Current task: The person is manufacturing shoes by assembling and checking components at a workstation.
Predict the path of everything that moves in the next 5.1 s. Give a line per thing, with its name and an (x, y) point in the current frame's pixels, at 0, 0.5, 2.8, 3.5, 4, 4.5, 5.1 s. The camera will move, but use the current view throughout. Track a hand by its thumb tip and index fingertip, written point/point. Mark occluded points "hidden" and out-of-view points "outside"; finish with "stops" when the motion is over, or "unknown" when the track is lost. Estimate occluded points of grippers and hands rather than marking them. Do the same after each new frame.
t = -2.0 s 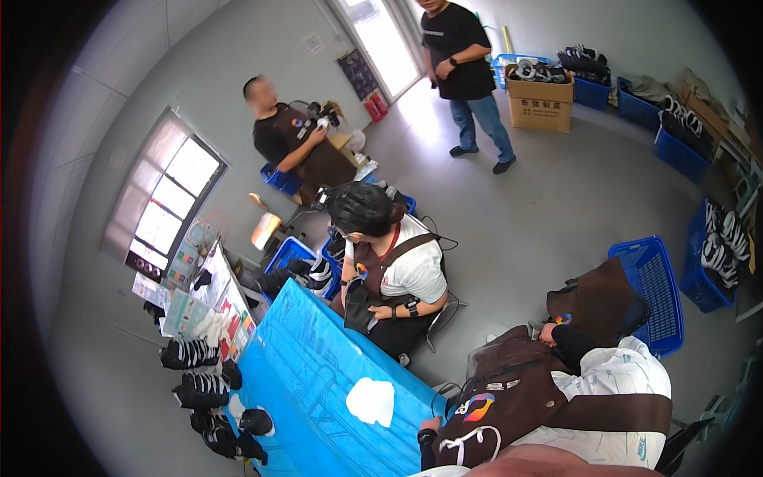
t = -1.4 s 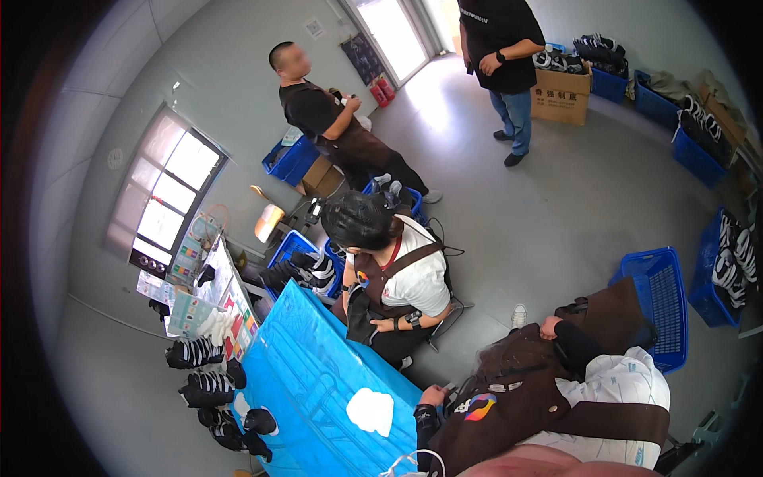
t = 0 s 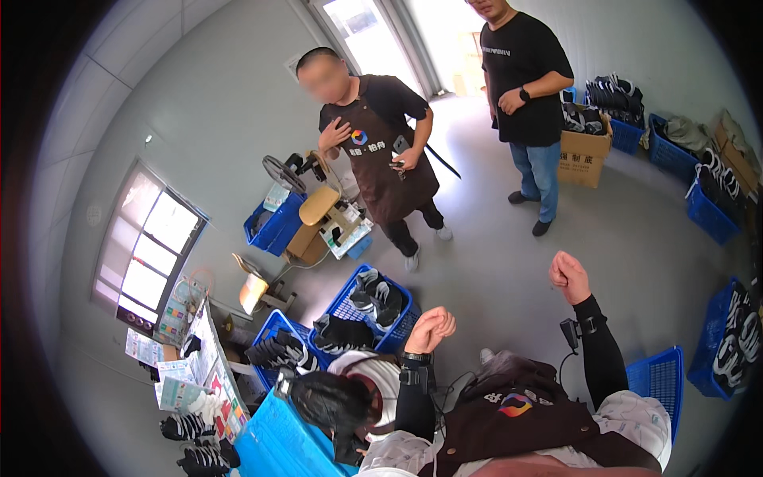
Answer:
left hand: (440, 311)/(437, 323) (459, 261)/(458, 267) (466, 34)/(446, 30) (495, 151)/(495, 143) (460, 156)/(462, 151) (390, 180)/(396, 178) (359, 181)/(363, 180)
right hand: (559, 257)/(559, 270) (533, 168)/(537, 165) (610, 35)/(600, 3) (589, 44)/(589, 22) (536, 42)/(545, 40) (444, 122)/(438, 111) (392, 142)/(390, 140)

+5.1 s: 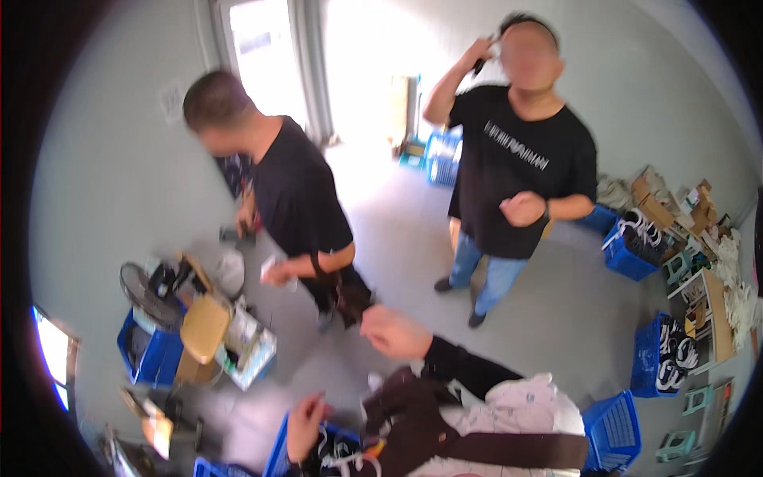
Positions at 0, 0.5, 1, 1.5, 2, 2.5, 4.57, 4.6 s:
left hand: (320, 403)/(322, 393) (286, 362)/(289, 354) (200, 332)/(202, 321) (173, 392)/(176, 391) outside unknown
right hand: (372, 334)/(365, 330) (320, 308)/(317, 306) (210, 283)/(207, 285) (144, 353)/(146, 358) (114, 423)/(114, 428) (132, 415)/(136, 415) unknown

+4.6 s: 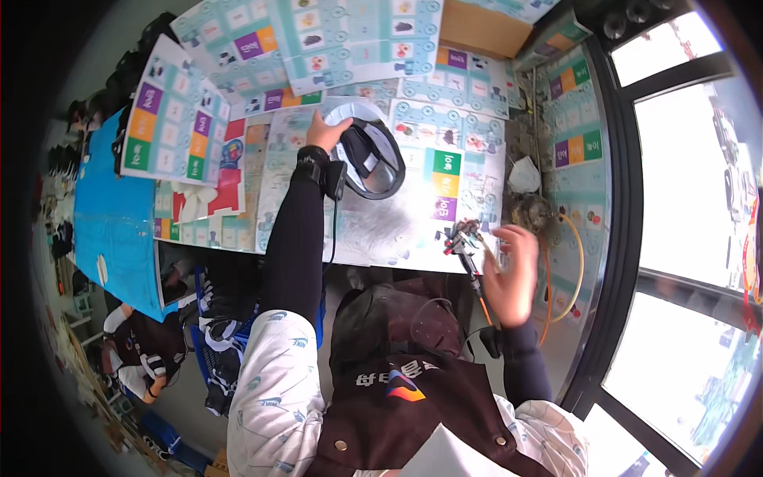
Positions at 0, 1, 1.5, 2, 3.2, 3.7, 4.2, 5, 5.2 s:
black and grey shoe upper: (365, 150) (396, 197) stops
spray gun with hoses: (463, 240) (430, 229) (427, 222) (421, 220) (415, 221) (417, 222) (417, 225) (410, 232) (411, 230)
left hand: (342, 119)/(310, 114) (407, 201)/(400, 186) (410, 197)/(397, 187) (400, 200)/(388, 194) (398, 208)/(385, 196) (396, 210)/(384, 199) stops
right hand: (495, 265)/(505, 248) (440, 243)/(434, 234) (434, 232)/(432, 225) (429, 228)/(426, 220) (424, 229)/(421, 221) (425, 230)/(421, 221) (424, 230)/(421, 225) (419, 238)/(415, 235) (419, 239)/(416, 235)

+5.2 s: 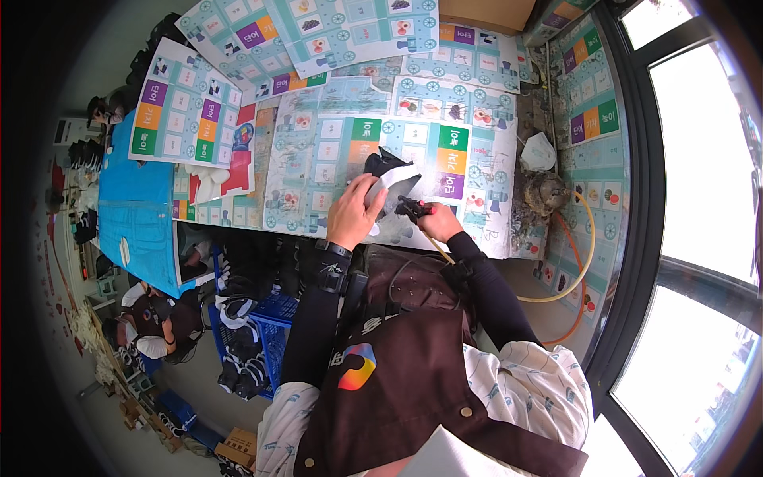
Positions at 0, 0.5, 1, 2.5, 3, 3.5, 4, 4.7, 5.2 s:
black and grey shoe upper: (392, 178) (395, 178) (397, 171) (393, 175) (393, 166) (388, 171) (388, 171) (386, 173) (376, 179)
spray gun with hoses: (412, 209) (428, 192) (415, 198) (436, 196) (450, 190) (430, 197) (432, 196) (436, 199) (444, 203)
left hand: (384, 189)/(375, 178) (392, 178)/(383, 169) (403, 163)/(388, 157) (402, 173)/(389, 167) (414, 172)/(401, 166) (400, 170)/(386, 168) (400, 169)/(387, 166) (407, 181)/(386, 163) (395, 181)/(403, 165)
right hand: (419, 217)/(418, 213) (434, 200)/(433, 196) (426, 207)/(425, 201) (443, 208)/(442, 198) (453, 203)/(458, 193) (435, 206)/(437, 206) (437, 208)/(433, 202) (437, 213)/(436, 206) (449, 216)/(445, 212)

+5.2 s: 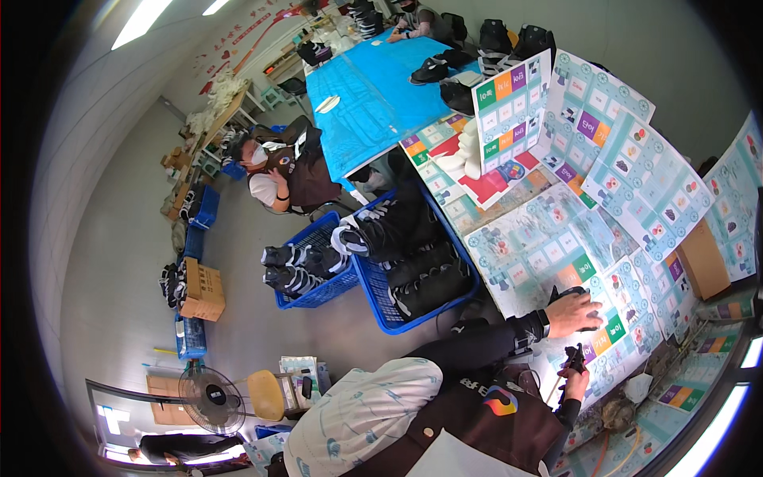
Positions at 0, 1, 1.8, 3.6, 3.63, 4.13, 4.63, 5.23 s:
black and grey shoe upper: (579, 308) (578, 310) (579, 310) (580, 311) (580, 311) (581, 310) (581, 311) (572, 321)
left hand: (586, 320)/(599, 317) (579, 319)/(596, 315) (580, 316)/(597, 311) (580, 316)/(597, 311) (580, 316)/(597, 311) (580, 315)/(598, 311) (581, 320)/(599, 312) (596, 299)/(612, 246)
right hand: (568, 369)/(567, 365) (565, 367)/(564, 362) (566, 365)/(565, 362) (566, 365)/(565, 361) (565, 365)/(564, 361) (564, 366)/(565, 361) (566, 366)/(567, 360) (569, 359)/(571, 347)

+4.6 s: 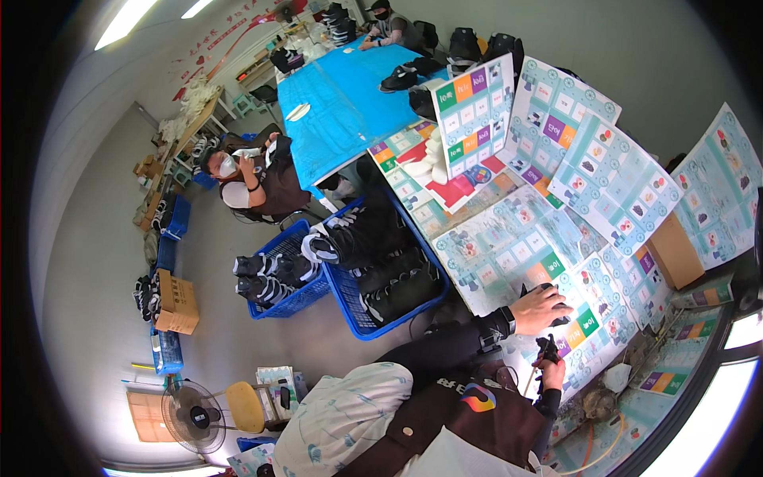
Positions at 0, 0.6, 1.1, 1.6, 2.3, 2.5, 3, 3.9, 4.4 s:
black and grey shoe upper: (552, 306) (540, 313) (540, 313) (540, 313) (540, 313) (540, 313) (540, 313) (542, 307) (571, 319)
left hand: (552, 315)/(570, 307) (564, 291)/(576, 240) (523, 309)/(543, 259) (530, 350)/(564, 319) (491, 300)/(527, 320) (501, 324)/(524, 316) (463, 294)/(486, 278) (549, 334)/(568, 320) (574, 311)/(573, 303)

